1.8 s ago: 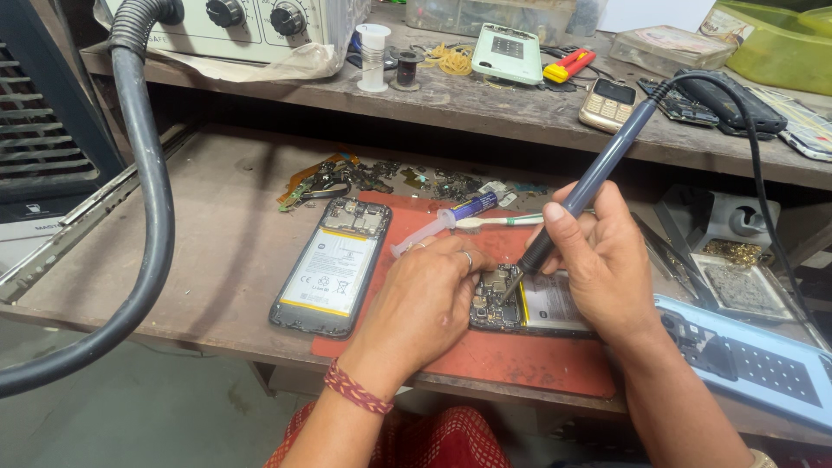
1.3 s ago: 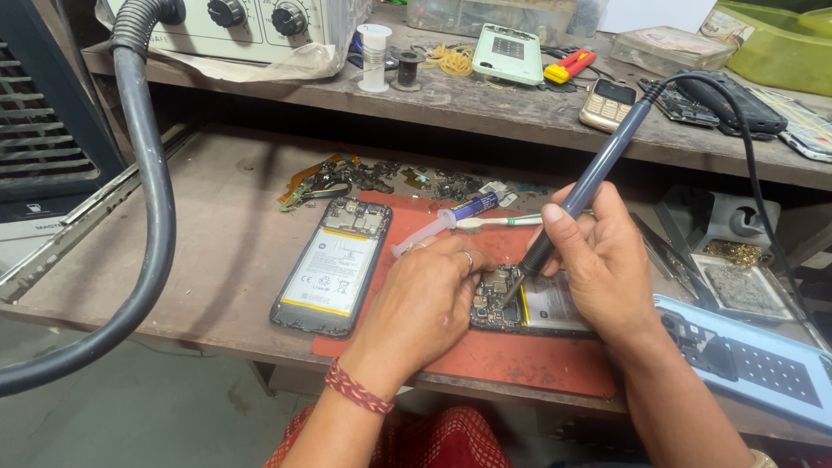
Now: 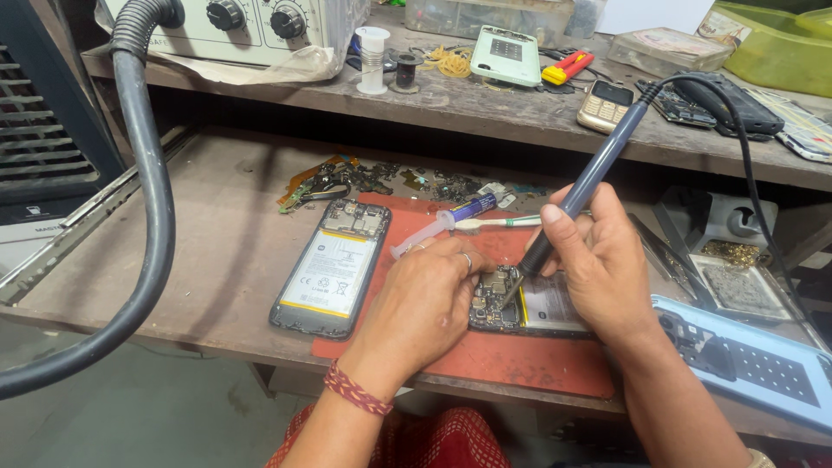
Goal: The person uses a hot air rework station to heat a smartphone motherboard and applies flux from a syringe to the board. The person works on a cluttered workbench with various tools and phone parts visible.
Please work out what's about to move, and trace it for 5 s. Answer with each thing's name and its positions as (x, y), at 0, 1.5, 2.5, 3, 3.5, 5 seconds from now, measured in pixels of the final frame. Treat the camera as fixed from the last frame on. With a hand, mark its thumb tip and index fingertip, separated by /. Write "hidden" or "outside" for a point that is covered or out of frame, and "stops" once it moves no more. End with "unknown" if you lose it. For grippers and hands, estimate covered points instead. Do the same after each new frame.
right hand: (549, 209)/(554, 204) (549, 210)/(551, 204) (527, 227)/(545, 202) stops

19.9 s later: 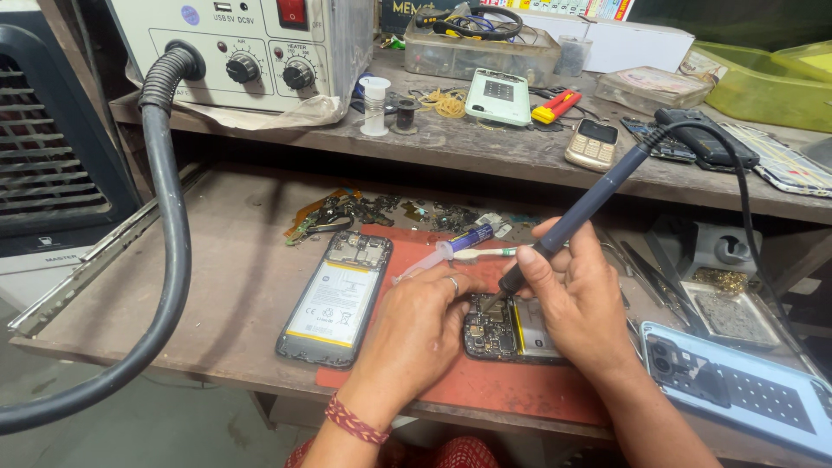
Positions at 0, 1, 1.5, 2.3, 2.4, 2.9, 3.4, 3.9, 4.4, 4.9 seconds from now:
dark blue soldering iron: (573, 220) (654, 205) outside outside outside (823, 230) (819, 243) (815, 255) stops
left hand: (461, 302)/(483, 288) (478, 277)/(486, 257) (585, 249)/(594, 226) (646, 248)/(655, 225) (639, 249)/(650, 227) (603, 258)/(608, 235) (604, 267)/(610, 246) (596, 274)/(602, 254) (501, 237)/(512, 222) (447, 227)/(450, 214)
right hand: (523, 250)/(537, 235) (607, 228)/(590, 223) outside outside (831, 215)/outside (768, 235)/(783, 226) (764, 241)/(780, 237) (749, 267)/(795, 258) (667, 277)/(661, 276) (532, 252)/(524, 233)

